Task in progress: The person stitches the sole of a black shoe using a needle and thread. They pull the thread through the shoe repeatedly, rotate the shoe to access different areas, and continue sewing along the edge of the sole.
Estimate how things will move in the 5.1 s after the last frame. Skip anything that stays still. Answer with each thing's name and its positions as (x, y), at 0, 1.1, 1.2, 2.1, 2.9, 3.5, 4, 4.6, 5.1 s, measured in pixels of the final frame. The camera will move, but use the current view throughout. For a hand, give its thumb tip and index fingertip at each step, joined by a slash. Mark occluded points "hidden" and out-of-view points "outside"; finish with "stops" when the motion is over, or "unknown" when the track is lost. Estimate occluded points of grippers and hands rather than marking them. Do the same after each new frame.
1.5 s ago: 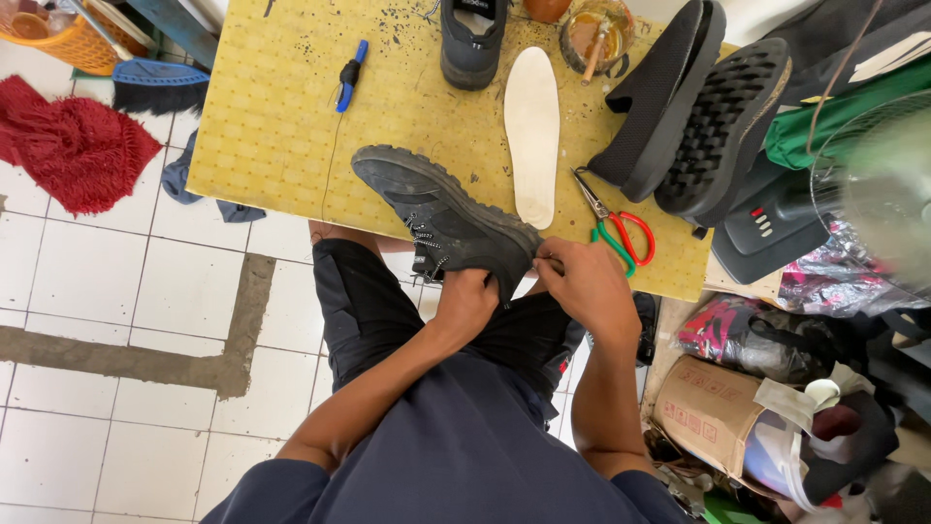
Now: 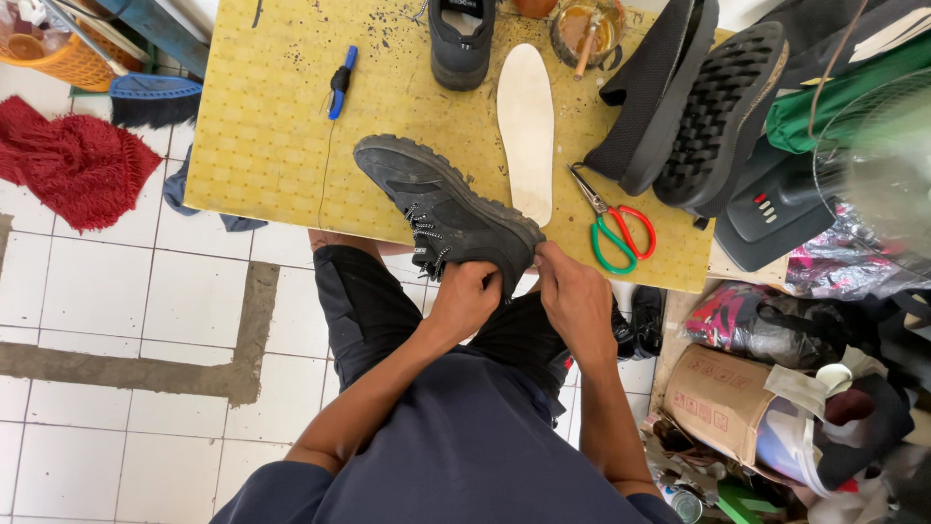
stitching awl needle: (544, 256) (556, 277) (557, 278) (532, 262) (544, 263) (550, 261) (555, 259) (592, 264) (563, 286)
left hand: (495, 277)/(503, 294) (502, 268)/(512, 266) (507, 266)/(512, 275) (503, 272)/(496, 297) (488, 270)/(490, 247) (497, 266)/(505, 269) (505, 266)/(516, 245) (505, 266)/(512, 251) (506, 266)/(511, 265)
right hand: (546, 267)/(539, 274) (552, 274)/(544, 265) (553, 274)/(542, 266) (529, 271)/(537, 261) (535, 275)/(544, 270) (539, 269)/(545, 270) (543, 262)/(549, 266) (587, 260)/(573, 259) (566, 263)/(555, 273)

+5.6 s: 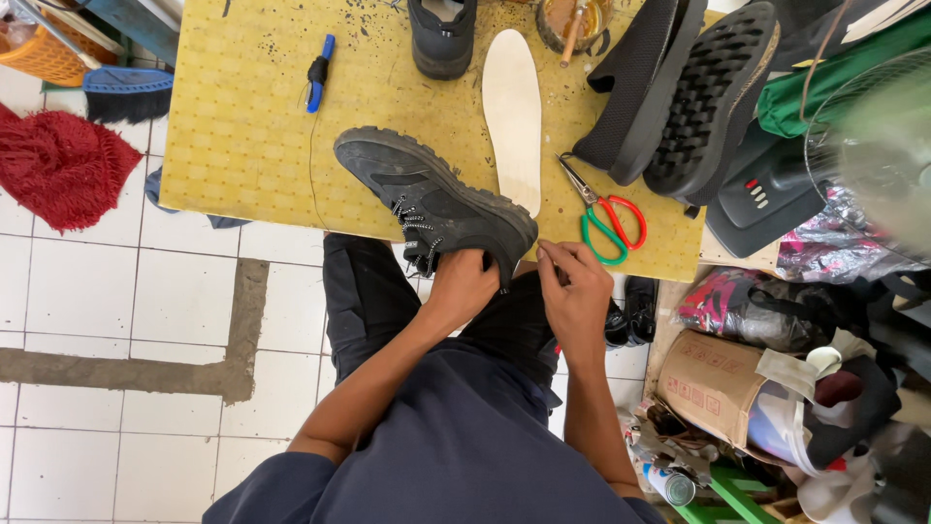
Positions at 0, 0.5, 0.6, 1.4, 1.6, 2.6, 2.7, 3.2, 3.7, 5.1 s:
black lace-up shoe: (436, 199) (435, 200) (436, 200) (435, 204) (433, 206) (424, 208) (424, 210) (421, 227) (415, 238) (422, 235)
stitching awl needle: (554, 266) (539, 254) (541, 253) hidden hidden (535, 295) (528, 294) (526, 287) (511, 305) hidden
left hand: (498, 260)/(503, 246) (499, 262)/(502, 249) (496, 264)/(500, 251) (484, 273)/(491, 274) (484, 252)/(486, 250) (423, 248)/(426, 250) (426, 254)/(426, 250) (450, 266)/(449, 266) (452, 285)/(450, 245) (452, 295)/(442, 275)
right hand: (545, 260)/(540, 250) (536, 250)/(537, 250) (538, 252)/(539, 250) (626, 458)/(625, 466) (619, 427)/(626, 409) (502, 295)/(510, 268) (498, 319)/(503, 318) (487, 290)/(504, 275) (473, 303)/(494, 305) (496, 332)/(481, 307)

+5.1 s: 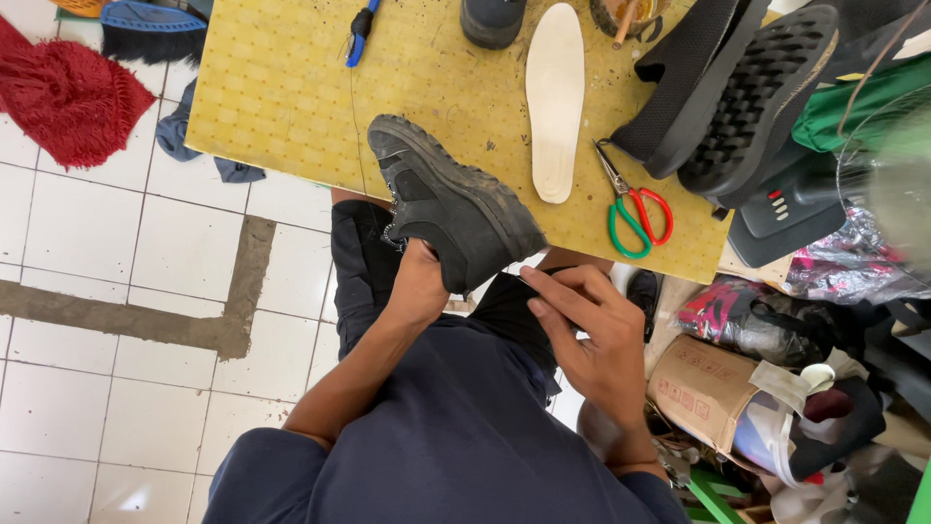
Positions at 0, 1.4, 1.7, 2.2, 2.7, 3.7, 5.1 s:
black lace-up shoe: (454, 204) (471, 201) (474, 197) (477, 195) (477, 196) (477, 196) (484, 197)
stitching awl needle: hidden (574, 262) (580, 255) (587, 245) (589, 250) (585, 256) (582, 283)
left hand: (477, 267)/(469, 246) (517, 265)/(511, 273) (529, 262)/(523, 277) (546, 252)/(550, 250) (521, 260)/(523, 250) (526, 252)/(519, 261) (554, 249)/(543, 255)
right hand: (536, 303)/(523, 277) (559, 259)/(566, 267) (570, 254)/(575, 266) (576, 252)/(579, 254) (573, 252)/(575, 261) (570, 260)/(574, 259) (598, 272)/(592, 278)

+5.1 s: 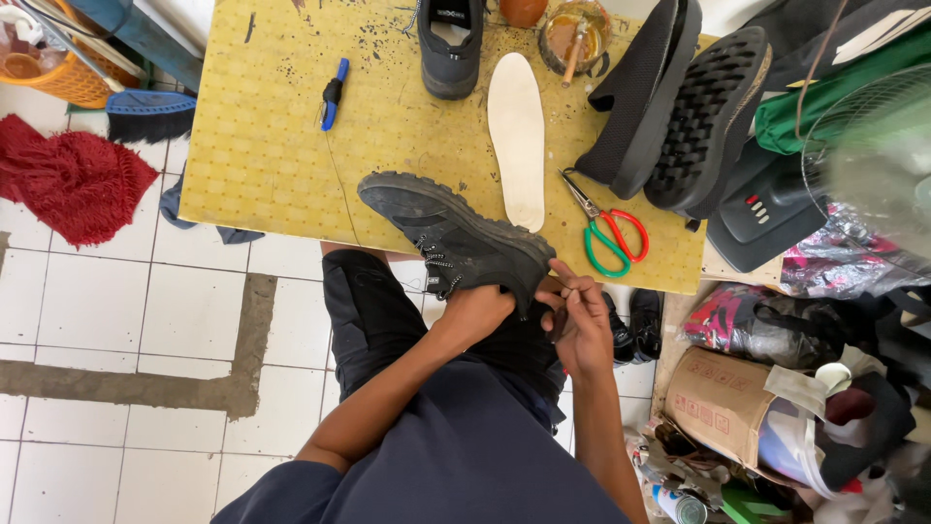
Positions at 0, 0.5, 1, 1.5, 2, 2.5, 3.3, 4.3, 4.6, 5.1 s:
black lace-up shoe: (458, 237) (459, 236) (458, 238) (456, 241) (456, 238) (457, 241) (456, 237) (458, 237) (456, 236) (438, 223)
stitching awl needle: (560, 310) (564, 307) (583, 300) (580, 304) (586, 301) (580, 302) (582, 295) (566, 290) (572, 282) hidden
thin black sewing thread: (342, 189) (347, 192) (349, 192) (350, 194) (347, 194) (350, 195) (350, 192) (353, 193) (348, 185) (337, 165)
left hand: (529, 280)/(521, 287) (519, 289)/(516, 288) (525, 291)/(517, 272) (525, 292)/(519, 278) (516, 294)/(509, 288) (528, 290)/(519, 284) (521, 290)/(517, 287) (526, 289)/(518, 278) (518, 289)/(515, 279) (448, 267)/(443, 296)
right hand: (574, 298)/(569, 304) (580, 286)/(569, 289) (568, 292)/(568, 285) (565, 299)/(576, 275) (579, 299)/(591, 288) (564, 291)/(561, 295) (576, 287)/(571, 292) (558, 279)/(558, 272) (569, 281)/(573, 278) (627, 379)/(630, 390)

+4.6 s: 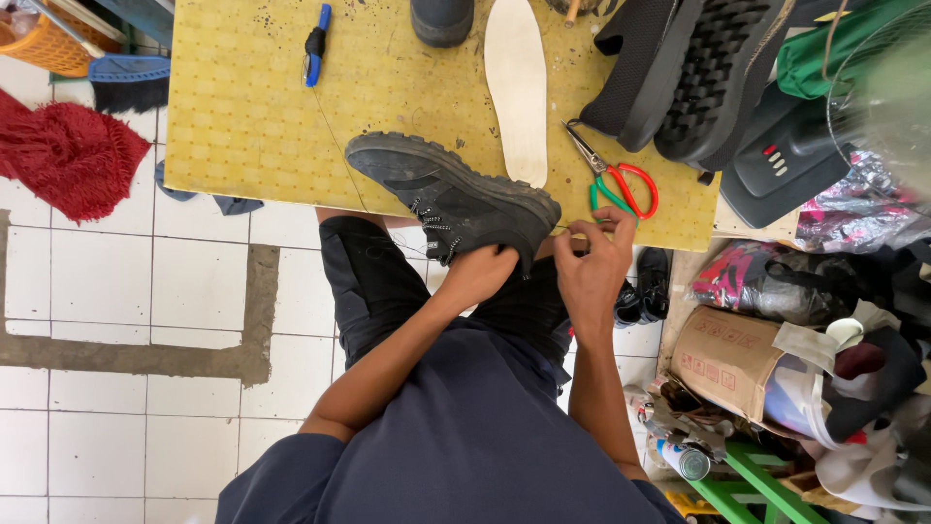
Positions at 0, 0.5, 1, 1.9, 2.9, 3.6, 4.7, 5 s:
black lace-up shoe: (454, 198) (432, 183) (444, 213) (455, 233) (447, 216) stops
stitching awl needle: (576, 242) hidden hidden (550, 330) (554, 280) (546, 283) stops
thin black sewing thread: (337, 146) (325, 125) (345, 158) (338, 158) (312, 148) (311, 148) (321, 149) (318, 151)
left hand: (520, 251)/(517, 241) (445, 230)/(441, 260) (431, 255)/(427, 285) (439, 258)/(461, 233) (467, 250)/(471, 230) (465, 258)/(478, 264) (470, 249)/(473, 272) (465, 257)/(479, 272)
right hand: (572, 241)/(577, 237) (633, 340)/(636, 350) (588, 358)/(613, 336) (511, 387)/(510, 360) (491, 265)/(527, 270) (491, 262)/(537, 294) (487, 267)/(523, 284) (484, 268)/(525, 276)

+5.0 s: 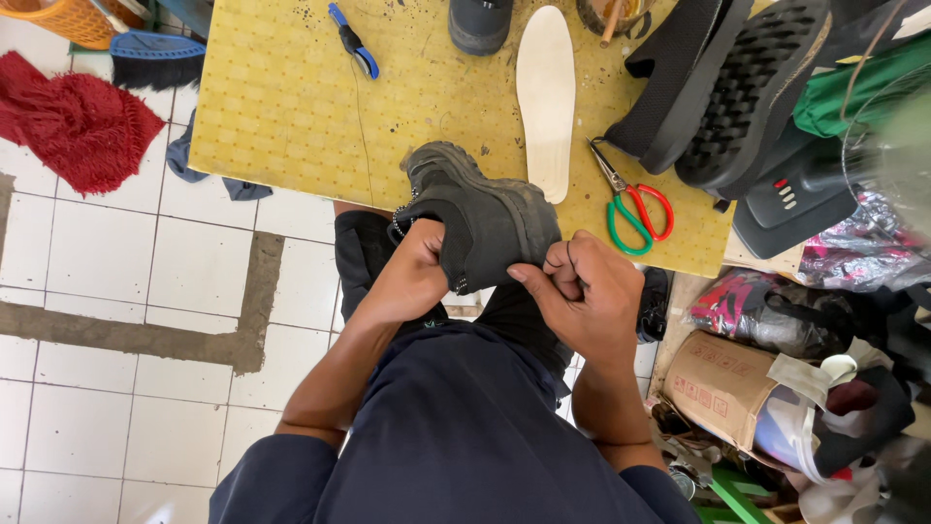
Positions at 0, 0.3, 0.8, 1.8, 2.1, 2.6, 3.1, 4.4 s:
black lace-up shoe: (480, 215) (491, 206) (563, 190) (540, 211) stops
stitching awl needle: (576, 282) (604, 257) (693, 238) (528, 265) (564, 226) (620, 165) (744, 157) (374, 295)
thin black sewing thread: (364, 140) (352, 146) (350, 217) (437, 218) (417, 207) (424, 233) (305, 249) (305, 289)
left hand: (498, 257)/(511, 273) (363, 237)/(395, 238) (231, 237)/(250, 241) (357, 223)/(406, 209) (362, 231)/(346, 197) (351, 288)/(360, 288) (259, 275)/(255, 283) (269, 303)/(288, 319)
right hand: (515, 270)/(555, 281) (537, 247)/(579, 259) (637, 219)/(694, 237) (490, 257)/(496, 195) (487, 185)/(477, 201) (647, 113)/(622, 119) (837, 124)/(829, 106) (338, 268)/(308, 285)

